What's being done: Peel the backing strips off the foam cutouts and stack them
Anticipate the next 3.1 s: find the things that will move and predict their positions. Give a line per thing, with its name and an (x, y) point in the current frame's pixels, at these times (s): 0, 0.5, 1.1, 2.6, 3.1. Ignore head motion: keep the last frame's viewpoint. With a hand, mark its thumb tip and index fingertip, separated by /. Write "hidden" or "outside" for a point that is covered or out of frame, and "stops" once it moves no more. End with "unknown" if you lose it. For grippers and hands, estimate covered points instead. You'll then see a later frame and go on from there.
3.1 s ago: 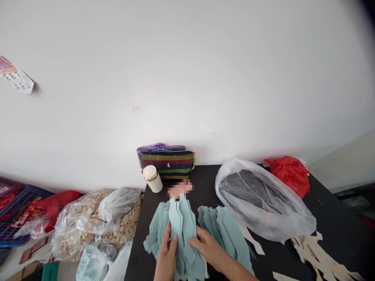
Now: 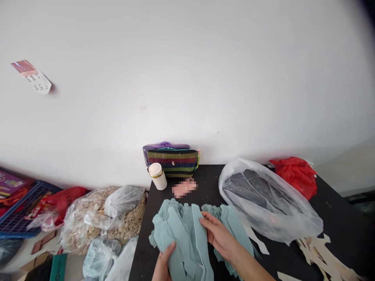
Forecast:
bunch of light blue foam cutouts: (183, 244) (160, 252) (159, 250) (171, 246) (190, 237)
right hand: (199, 218)/(196, 218) (169, 248)/(167, 238) (179, 222)/(182, 223) unknown

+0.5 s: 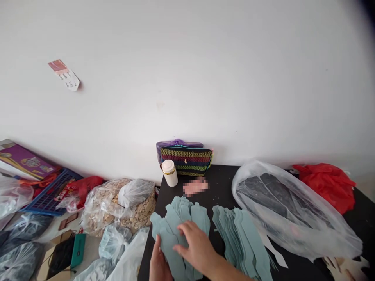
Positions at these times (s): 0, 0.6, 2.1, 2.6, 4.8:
bunch of light blue foam cutouts: (173, 246) (171, 244) (184, 243) (203, 236) (171, 244)
left hand: (161, 234)/(169, 227) (168, 235)/(167, 228) (182, 231)/(176, 230) (198, 226)/(189, 230) (172, 234)/(166, 230)
right hand: (182, 244)/(180, 234) (193, 220)/(195, 221) unknown

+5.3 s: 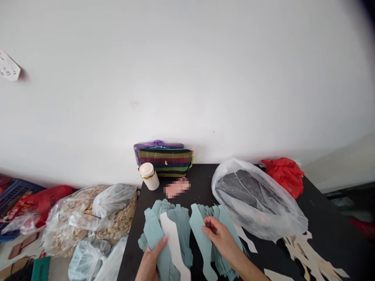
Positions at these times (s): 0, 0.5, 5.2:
bunch of light blue foam cutouts: (164, 250) (179, 242) (174, 244)
light blue foam cutout: (202, 240) (230, 239) hidden
right hand: (201, 228)/(201, 228) (229, 221)/(229, 216) (188, 226)/(188, 227)

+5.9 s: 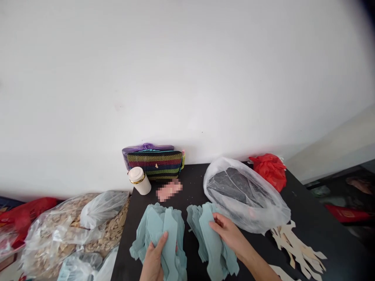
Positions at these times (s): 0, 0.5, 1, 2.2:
bunch of light blue foam cutouts: (166, 244) (169, 244) (145, 262) (145, 268)
light blue foam cutout: (212, 239) (223, 238) hidden hidden
left hand: (169, 232)/(161, 234) (164, 232)/(157, 237) (144, 244)/(148, 238) (136, 251)/(141, 250)
right hand: (207, 222)/(207, 227) (214, 218)/(214, 211) (178, 227)/(180, 228) (165, 269)/(164, 268)

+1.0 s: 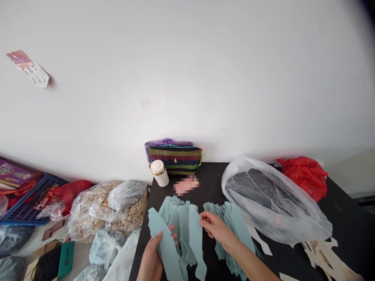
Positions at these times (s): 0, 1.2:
left hand: (165, 230)/(167, 225) (158, 235)/(161, 235)
right hand: (197, 220)/(198, 221) (183, 256)/(183, 255)

